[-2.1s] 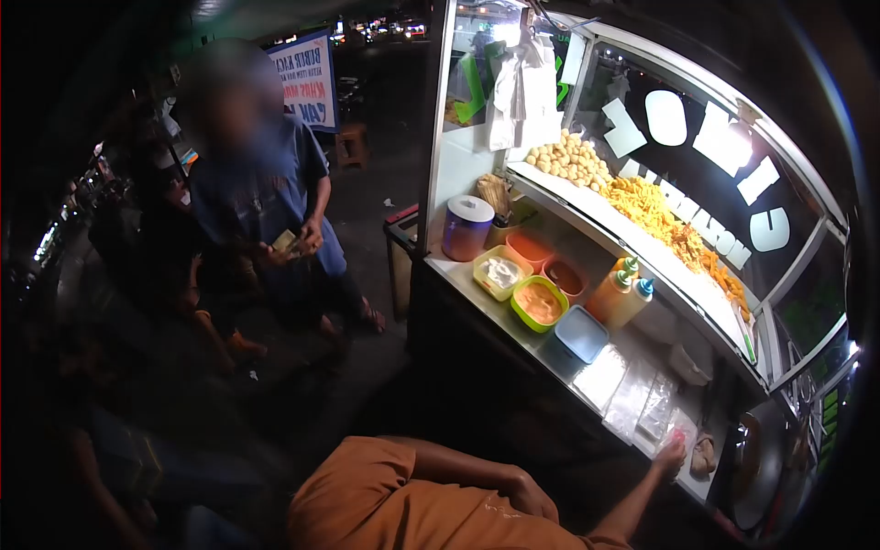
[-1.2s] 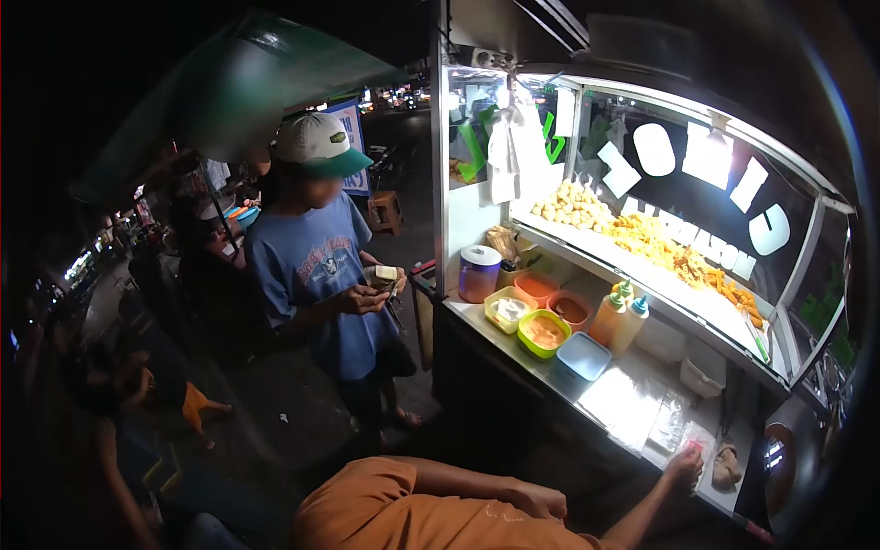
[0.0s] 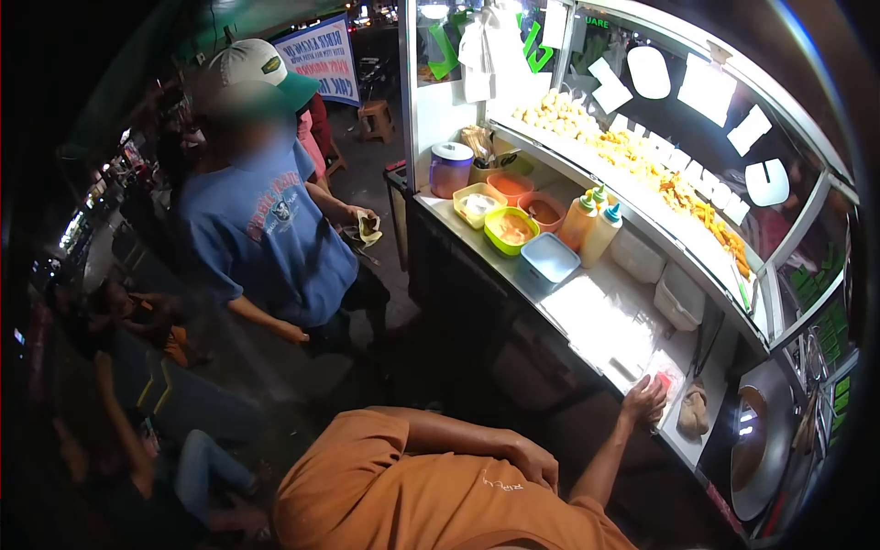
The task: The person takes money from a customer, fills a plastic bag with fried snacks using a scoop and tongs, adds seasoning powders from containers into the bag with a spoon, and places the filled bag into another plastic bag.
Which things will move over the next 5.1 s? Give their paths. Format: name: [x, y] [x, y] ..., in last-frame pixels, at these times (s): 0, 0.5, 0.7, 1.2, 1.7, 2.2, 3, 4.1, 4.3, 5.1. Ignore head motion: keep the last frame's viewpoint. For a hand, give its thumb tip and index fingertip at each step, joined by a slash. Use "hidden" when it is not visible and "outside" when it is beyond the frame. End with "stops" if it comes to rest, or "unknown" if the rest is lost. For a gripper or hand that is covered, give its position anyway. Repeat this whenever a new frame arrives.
left hand: [550, 495]/[553, 500] [545, 524]/[553, 530] [542, 531]/[541, 528] [561, 517]/[540, 503] [539, 500]/[539, 504] [536, 503]/[532, 500] [539, 501]/[530, 492] [533, 500]/[533, 492] [536, 366]/[536, 348] [555, 496]/[554, 497]

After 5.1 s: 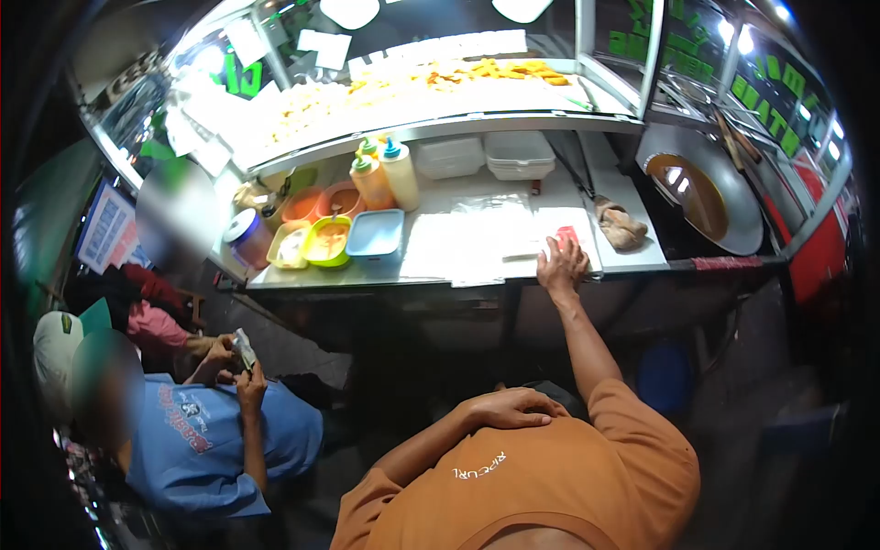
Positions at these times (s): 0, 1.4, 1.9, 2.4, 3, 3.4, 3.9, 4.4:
folded banknote: hidden [423, 250] [423, 250] [427, 248] [446, 232] [423, 319] hidden hidden
metal cash drawer: hidden [423, 323] [423, 323] [423, 323] [447, 306] [442, 327] [448, 315] [460, 314]
left hand: [553, 422]/[556, 418] [539, 420]/[544, 414] [537, 416]/[543, 409] [520, 389]/[525, 385] [434, 305]/[439, 305] [439, 347]/[435, 347] [439, 335]/[437, 337] [430, 296]/[417, 289]
right hand: [542, 254]/[551, 239] [509, 237]/[515, 221] [456, 255]/[439, 227] [432, 263]/[431, 247] [445, 239]/[450, 234] [436, 331]/[426, 317] [471, 254]/[470, 253] [471, 233]/[473, 236]

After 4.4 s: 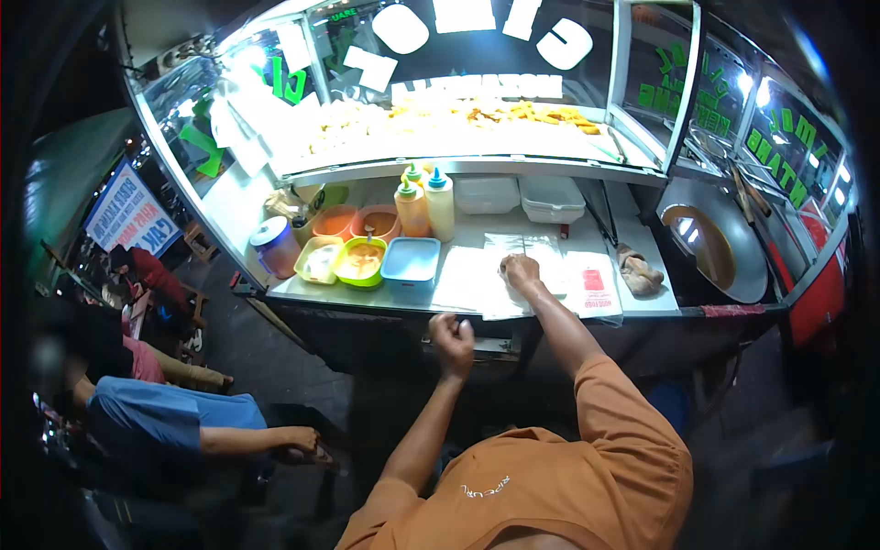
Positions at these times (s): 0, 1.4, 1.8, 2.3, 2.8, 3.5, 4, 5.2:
small clear plastic bag: [531, 261] [542, 223] [601, 232] [484, 245] [407, 301] [406, 345] [347, 311] [366, 165]
left hand: [465, 325]/[453, 317] [458, 252]/[464, 252] [490, 257]/[465, 253] [485, 260]/[484, 262] [384, 302]/[399, 319] [371, 345]/[393, 354] [351, 314]/[345, 315] [365, 176]/[364, 174]
right hand: [503, 269]/[504, 273] [568, 220]/[564, 217] [615, 224]/[608, 219] [497, 259]/[512, 230] [421, 303]/[429, 269] [425, 342]/[440, 307] [479, 272]/[476, 273] [395, 162]/[408, 159]

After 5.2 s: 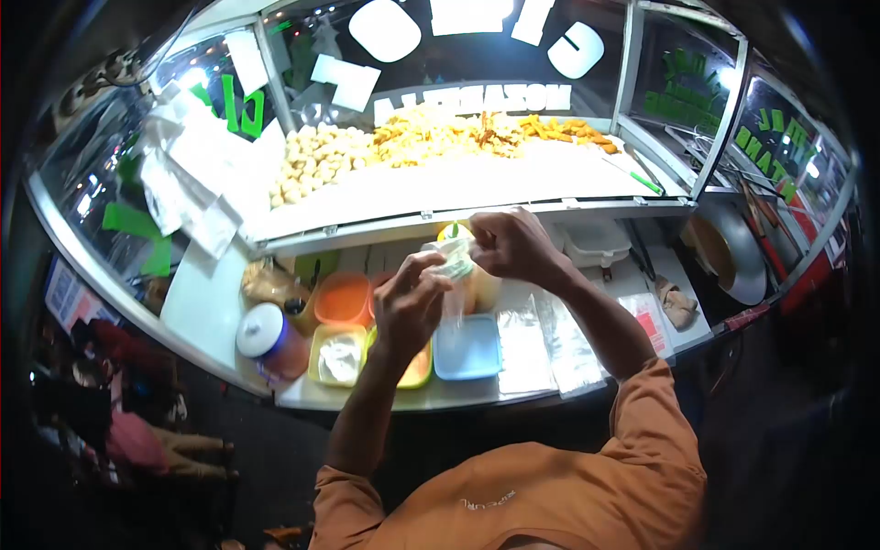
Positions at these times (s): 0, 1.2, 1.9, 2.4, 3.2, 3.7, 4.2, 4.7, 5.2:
small clear plastic bag: [452, 275] [294, 173] [294, 181] [296, 169] [306, 168] [346, 151] [368, 141] stops
translucent plastic scoop: hidden [329, 162] [345, 178] [300, 128] [363, 158] [415, 160] [380, 92] [436, 160] [389, 84]
left hand: [440, 282]/[444, 285] [292, 185]/[291, 173] [291, 168]/[285, 163] [295, 157]/[289, 154] [306, 156]/[299, 148] [348, 127]/[341, 117] [371, 110]/[366, 103] [366, 121]/[360, 112] [376, 109]/[370, 102]
right hand: [474, 251]/[494, 246] [317, 158]/[311, 156] [350, 169]/[352, 169] [311, 110]/[311, 113] [375, 142]/[376, 140] [426, 155]/[425, 155] [398, 78]/[396, 83] [446, 155]/[448, 156] [407, 74]/[405, 79]

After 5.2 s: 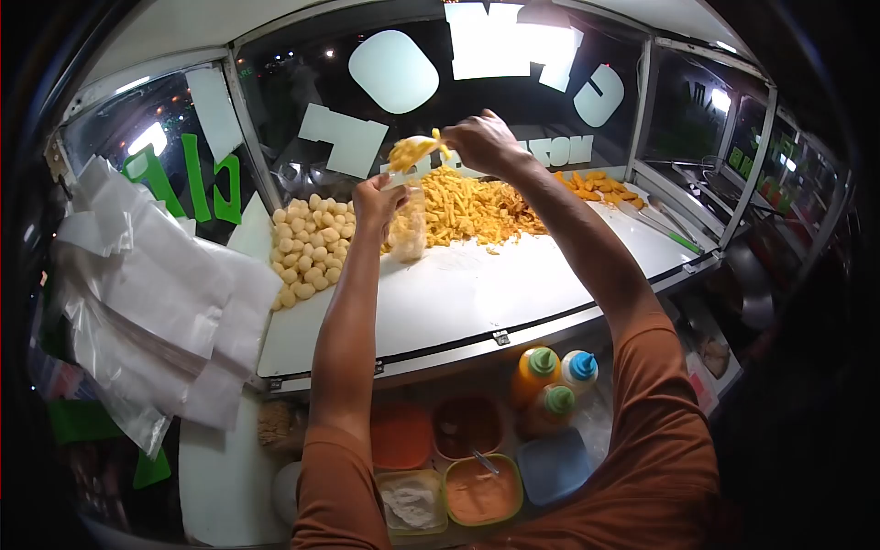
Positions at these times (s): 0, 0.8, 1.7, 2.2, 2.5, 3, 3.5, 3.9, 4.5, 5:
small clear plastic bag: [407, 227] [404, 229] [406, 237] [422, 248] [403, 307] [462, 269] [467, 240] [476, 246] [468, 249] [466, 248]
translucent plastic scoop: [417, 148] [461, 188] [483, 237] stops
metal tongs with green grips: [665, 231] [665, 231] [665, 231] [665, 231] [661, 226] [664, 227] [608, 228] [623, 163] [623, 165] [604, 166]
left hand: [409, 188]/[395, 175] [403, 196]/[387, 181] [388, 203]/[358, 183] [449, 263]/[425, 234] [430, 310]/[397, 280] [495, 295]/[455, 253] [485, 276]/[448, 225] [486, 285]/[467, 221] [496, 283]/[449, 218] [489, 281]/[447, 219]
right hand: [455, 140]/[451, 146] [491, 193]/[485, 195] [410, 198]/[408, 198] [556, 177]/[557, 164] [665, 243]/[679, 230] [674, 241]/[689, 228] [634, 238]/[636, 220] [674, 179]/[669, 148] [672, 161]/[659, 127] [657, 135]/[641, 114]

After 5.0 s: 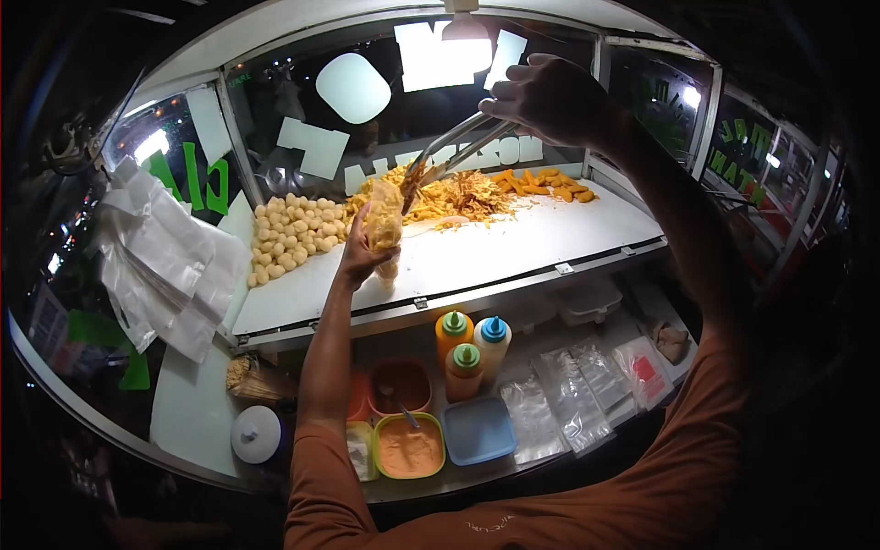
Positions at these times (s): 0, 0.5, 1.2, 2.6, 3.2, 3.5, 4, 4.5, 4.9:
small clear plastic bag: [385, 225] [381, 229] [369, 225] [391, 245] [394, 233] [387, 226] [398, 230] [410, 232] [414, 227]
metal tongs with green grips: [458, 146] [430, 143] [430, 100] [359, 157] [477, 179] [469, 188] [510, 177] [526, 171] [534, 210]
left hand: [401, 250]/[372, 204] [398, 245]/[369, 203] [387, 227]/[360, 199] [386, 229]/[376, 228] [382, 207]/[393, 204] [373, 201]/[388, 194] [397, 212]/[405, 204] [420, 215]/[420, 206] [414, 218]/[416, 200]
right hand: [512, 114]/[491, 100] [479, 109]/[469, 103] [484, 127]/[488, 110] [392, 220]/[396, 206] [511, 192]/[515, 180] [485, 188]/[485, 192] [540, 200]/[539, 183] [561, 205]/[559, 182] [565, 236]/[566, 207]

